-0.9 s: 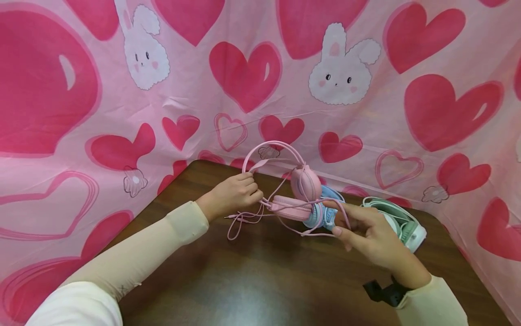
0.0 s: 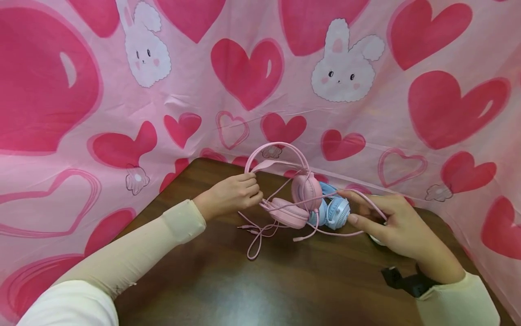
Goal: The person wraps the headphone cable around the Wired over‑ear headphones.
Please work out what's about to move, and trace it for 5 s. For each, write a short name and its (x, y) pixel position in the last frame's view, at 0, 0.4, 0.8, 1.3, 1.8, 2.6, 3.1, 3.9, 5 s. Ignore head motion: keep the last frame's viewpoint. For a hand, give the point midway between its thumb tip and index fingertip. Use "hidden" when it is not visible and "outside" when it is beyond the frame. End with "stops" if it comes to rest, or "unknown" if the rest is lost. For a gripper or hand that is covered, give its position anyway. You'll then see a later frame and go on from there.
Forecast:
pink wired over-ear headphones: (287, 188) (281, 199) (273, 183) (274, 190) (281, 204) (287, 211) (307, 212) (330, 190) (327, 155)
left hand: (254, 191) (249, 197) (240, 190) (236, 192) (242, 200) (245, 205) (258, 208) (282, 206) (297, 177)
right hand: (348, 211) (368, 207) (390, 195) (399, 184) (389, 169) (372, 166) (351, 175) unknown

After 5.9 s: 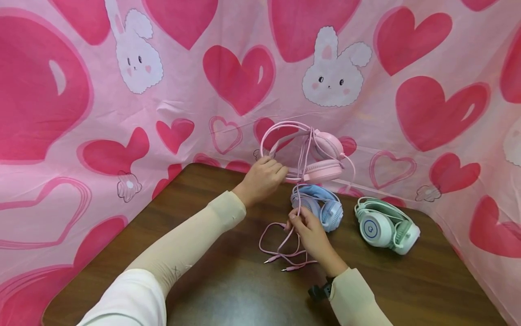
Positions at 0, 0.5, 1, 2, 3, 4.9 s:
pink wired over-ear headphones: (306, 154) (303, 164) (295, 170) (290, 177) (297, 198) (314, 182)
left hand: (284, 172) (279, 179) (272, 185) (265, 191) (264, 204) (275, 201)
right hand: (290, 219) (297, 227) (315, 219) (366, 187) (371, 147) unknown

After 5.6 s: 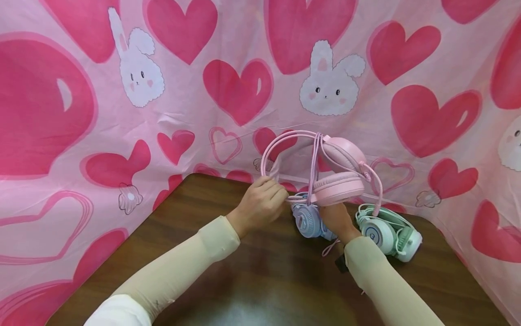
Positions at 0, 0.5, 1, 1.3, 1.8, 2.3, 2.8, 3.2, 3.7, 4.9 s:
pink wired over-ear headphones: (316, 169) (313, 167) (305, 160) (301, 160) (301, 161) (296, 161) (299, 169) (300, 177) (295, 184) (306, 222)
left hand: (286, 198) (287, 195) (280, 186) (278, 184) (279, 184) (275, 182) (272, 186) (273, 190) (268, 197) (269, 226)
right hand: (319, 201) (298, 213) (292, 221) (289, 225) (284, 227) (282, 238) (302, 232) (321, 215) (341, 203) (354, 188)

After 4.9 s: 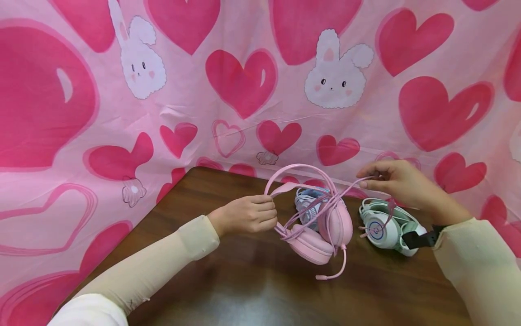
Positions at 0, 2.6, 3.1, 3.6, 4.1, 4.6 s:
pink wired over-ear headphones: (311, 217) (330, 185) (332, 182) (315, 168) (303, 169) (300, 182)
left hand: (273, 221) (296, 209) (296, 200) (290, 191) (277, 188) (272, 194)

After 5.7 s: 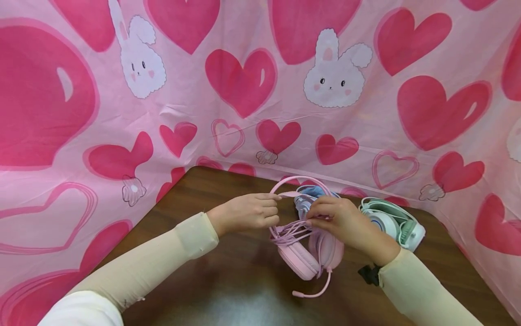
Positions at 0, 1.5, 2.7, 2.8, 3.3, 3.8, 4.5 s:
pink wired over-ear headphones: (306, 231) (303, 230) (289, 225) (288, 223) (281, 220) (276, 211) (264, 201)
left hand: (273, 219) (264, 212) (258, 208) (258, 206) (253, 205) (243, 201) (236, 201)
right hand: (308, 225) (333, 210) (315, 228) (314, 226) (307, 222) (301, 214) (286, 203)

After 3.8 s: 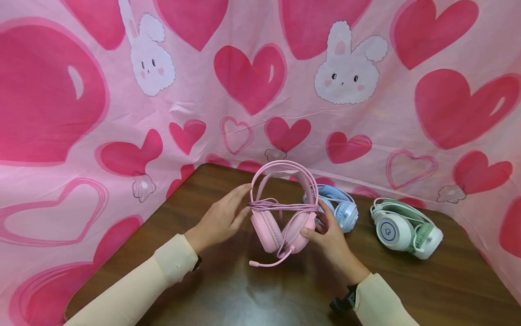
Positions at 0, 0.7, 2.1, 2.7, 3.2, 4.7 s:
pink wired over-ear headphones: (283, 211) (272, 200) (244, 188) (240, 185) (236, 185) (235, 186)
left hand: (250, 200) (243, 199) (223, 181) (220, 177) (219, 176) (208, 175)
right hand: (309, 215) (294, 203) (257, 189) (252, 184) (249, 182) (263, 194)

